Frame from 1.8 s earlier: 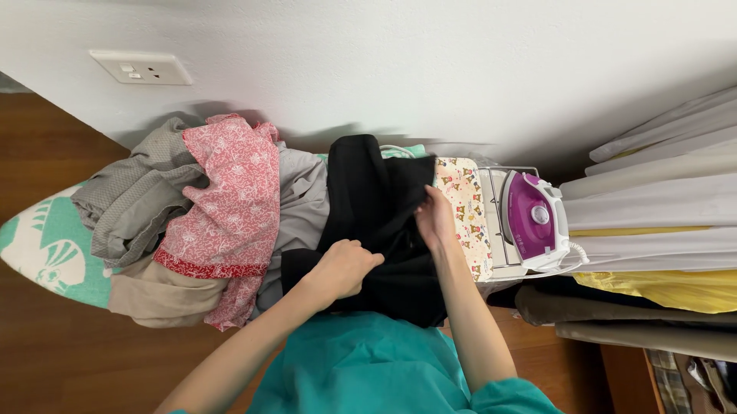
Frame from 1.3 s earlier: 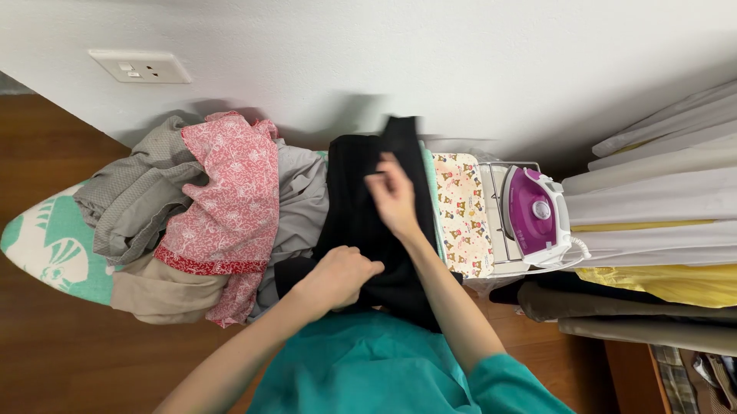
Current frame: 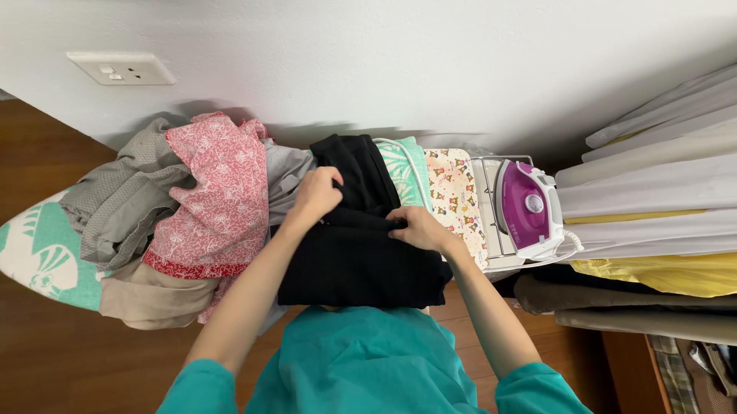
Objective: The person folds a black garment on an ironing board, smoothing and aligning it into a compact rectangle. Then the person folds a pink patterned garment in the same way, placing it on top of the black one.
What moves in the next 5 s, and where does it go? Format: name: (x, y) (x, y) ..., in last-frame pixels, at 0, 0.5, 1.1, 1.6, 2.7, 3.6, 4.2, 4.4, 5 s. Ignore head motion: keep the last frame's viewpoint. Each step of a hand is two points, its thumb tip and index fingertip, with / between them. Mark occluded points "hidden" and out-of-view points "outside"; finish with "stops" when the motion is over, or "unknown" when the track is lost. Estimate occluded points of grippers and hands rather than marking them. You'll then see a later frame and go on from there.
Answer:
black trousers: (363, 236) (356, 227) (356, 223) (362, 240) (357, 212) (360, 216) (379, 220) (374, 216) (353, 210)
left hand: (332, 189)/(339, 180) (363, 275)/(370, 248) (338, 276)/(352, 248) (344, 298)/(366, 305) (350, 220)/(352, 200) (380, 239)/(345, 225) (367, 224)/(351, 200) (357, 227)/(336, 202) (299, 219)/(301, 205)
right hand: (392, 235)/(387, 223) (385, 224)/(384, 205) (384, 217)/(388, 190) (374, 255)/(364, 254) (362, 207)/(362, 182) (380, 197)/(392, 209) (411, 213)/(412, 227) (400, 222)/(416, 214) (318, 220)/(324, 201)

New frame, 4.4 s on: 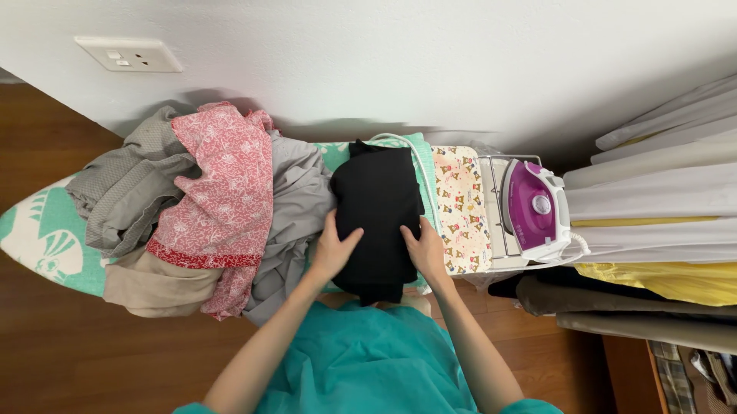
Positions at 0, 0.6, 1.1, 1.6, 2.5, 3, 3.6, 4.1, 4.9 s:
black trousers: (377, 219) (356, 212) (321, 221) (316, 220) (261, 236) (274, 230) (233, 232) (273, 237) (280, 238)
left hand: (359, 229)/(339, 203) (301, 220)/(304, 206) (287, 228)/(293, 197) (290, 250)/(254, 198) (330, 253)/(339, 217) (232, 208)/(232, 198) outside (39, 292)/(46, 286) (262, 176)/(260, 158)
right hand: (403, 226)/(419, 218) (321, 222)/(327, 203) (348, 228)/(349, 213) (265, 225)/(253, 200) (349, 230)/(349, 214) (389, 212)/(421, 185) (442, 205)/(434, 199) (482, 222)/(498, 209) (452, 211)/(454, 203)

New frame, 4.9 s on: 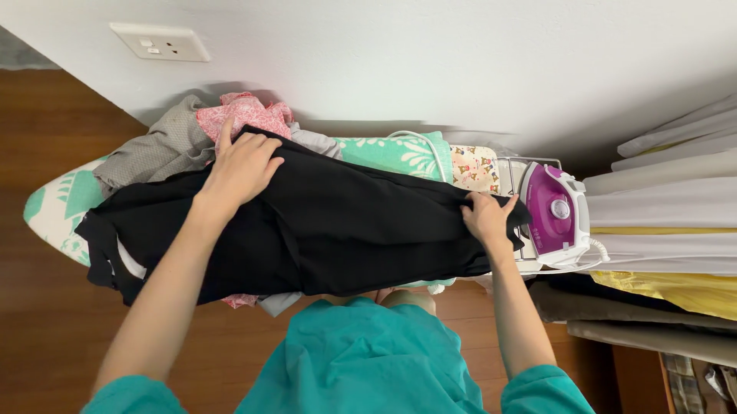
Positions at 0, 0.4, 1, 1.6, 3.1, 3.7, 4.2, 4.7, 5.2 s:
black trousers: (294, 224) (296, 222) (298, 220) (297, 216) (323, 219) (343, 216) (346, 220) (352, 219) (316, 206)
left hand: (280, 161)/(279, 144) (258, 144)/(260, 129) (277, 199)/(260, 161) (178, 193)/(179, 171) (283, 181)/(294, 161) (267, 178)/(217, 140) (267, 187)/(265, 182) (238, 183)/(196, 155) (214, 160)/(222, 158)
right hand: (465, 207)/(467, 200) (478, 187)/(485, 176) (400, 229)/(409, 202) (290, 210)/(288, 172) (291, 191)/(288, 138) (345, 164)/(337, 161) (347, 183)/(360, 152) (301, 228)/(307, 186) (329, 148)/(316, 134)

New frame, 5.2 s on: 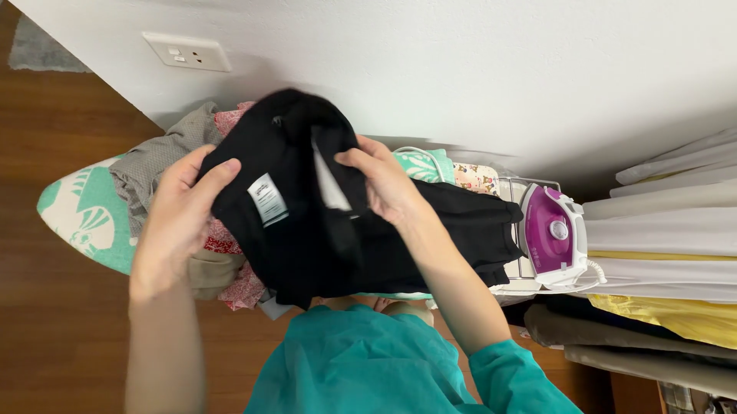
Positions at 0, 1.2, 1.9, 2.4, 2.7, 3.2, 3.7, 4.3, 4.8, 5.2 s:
black trousers: (328, 213) (300, 213) (283, 196) (320, 189) (341, 208) (354, 225) (348, 235) (330, 216) (329, 217) (398, 215)
left hand: (234, 165)/(241, 164) (378, 275)/(374, 240) (279, 288)/(304, 245) (211, 238)/(224, 210) (228, 238)/(235, 215) (260, 259)/(263, 244) (275, 273)/(279, 258) (249, 265)/(250, 243) (253, 274)/(254, 254) (407, 297)/(415, 292)
right hand: (343, 157)/(331, 144) (252, 131)/(249, 132) (257, 106)/(230, 90) (365, 126)/(343, 107) (442, 210)/(440, 182) (417, 198)/(422, 177) (319, 165)/(325, 159) (298, 99)/(292, 97) (301, 92)/(292, 90) (455, 125)/(441, 122)

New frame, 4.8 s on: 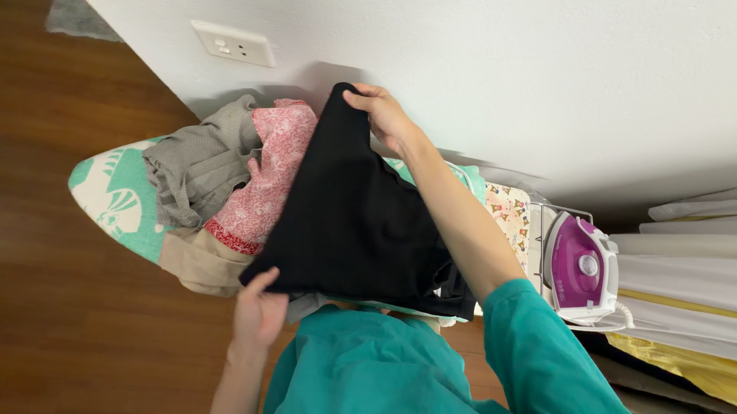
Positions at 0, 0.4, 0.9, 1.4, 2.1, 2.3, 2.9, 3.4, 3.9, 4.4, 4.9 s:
black trousers: (355, 221) (427, 227) (442, 244) (439, 244) (432, 230) (425, 232) (421, 231) (400, 227) (416, 212) (422, 261) (446, 244)
left hand: (274, 268)/(276, 247) (423, 310)/(431, 306) (398, 258)/(394, 228) (401, 244)/(382, 217) (408, 223)/(410, 180) (391, 214)/(375, 187) (388, 216)/(377, 208) (368, 206)/(370, 202) (373, 216)/(381, 200) (441, 225)/(439, 206) (435, 174)/(442, 159)
right hand: (344, 93)/(334, 90) (493, 143)/(479, 138) (466, 224)/(469, 204) (419, 244)/(433, 219) (424, 226)/(438, 208) (422, 241)/(435, 217) (431, 255)/(448, 250) (437, 248)/(427, 240) (441, 246)/(435, 238) (423, 263)/(426, 215) (456, 246)/(438, 238)

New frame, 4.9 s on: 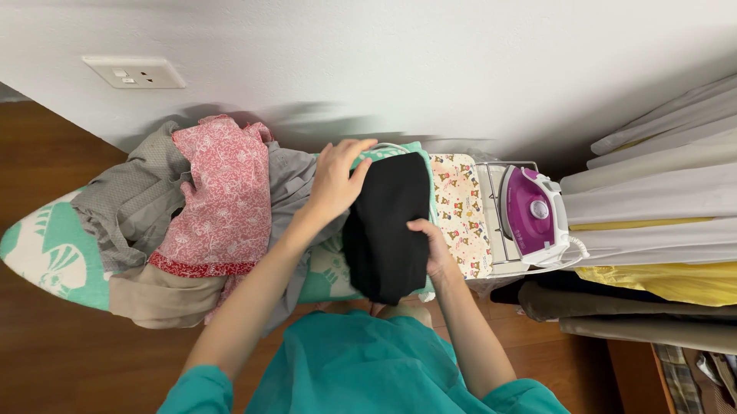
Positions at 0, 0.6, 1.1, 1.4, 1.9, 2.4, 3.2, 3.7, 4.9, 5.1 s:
pink patterned garment: (221, 205) (221, 205) (221, 205) (221, 205) (229, 198) (306, 219) (302, 250) (319, 262) (351, 255) (354, 250)
plain light grey garment: (290, 201) (290, 201) (290, 201) (290, 201) (290, 201) (290, 201) (257, 175) (263, 205) stops
left hand: (368, 160)/(372, 144) (385, 244)/(380, 215) (373, 263)/(372, 234) (274, 208)/(264, 174) (287, 202)/(285, 199) (339, 257)/(348, 267) (261, 229)/(289, 216) (318, 274)/(324, 257) (337, 230)/(351, 232) (392, 260)/(397, 229)
right hand: (412, 225)/(395, 220) (414, 213)/(414, 204) (366, 213)/(375, 184) (361, 216)/(375, 185) (348, 207)/(337, 197) (343, 205)/(330, 196) (350, 228)/(338, 209) (351, 201)/(335, 205) (385, 182)/(374, 178) (412, 161)/(399, 158)

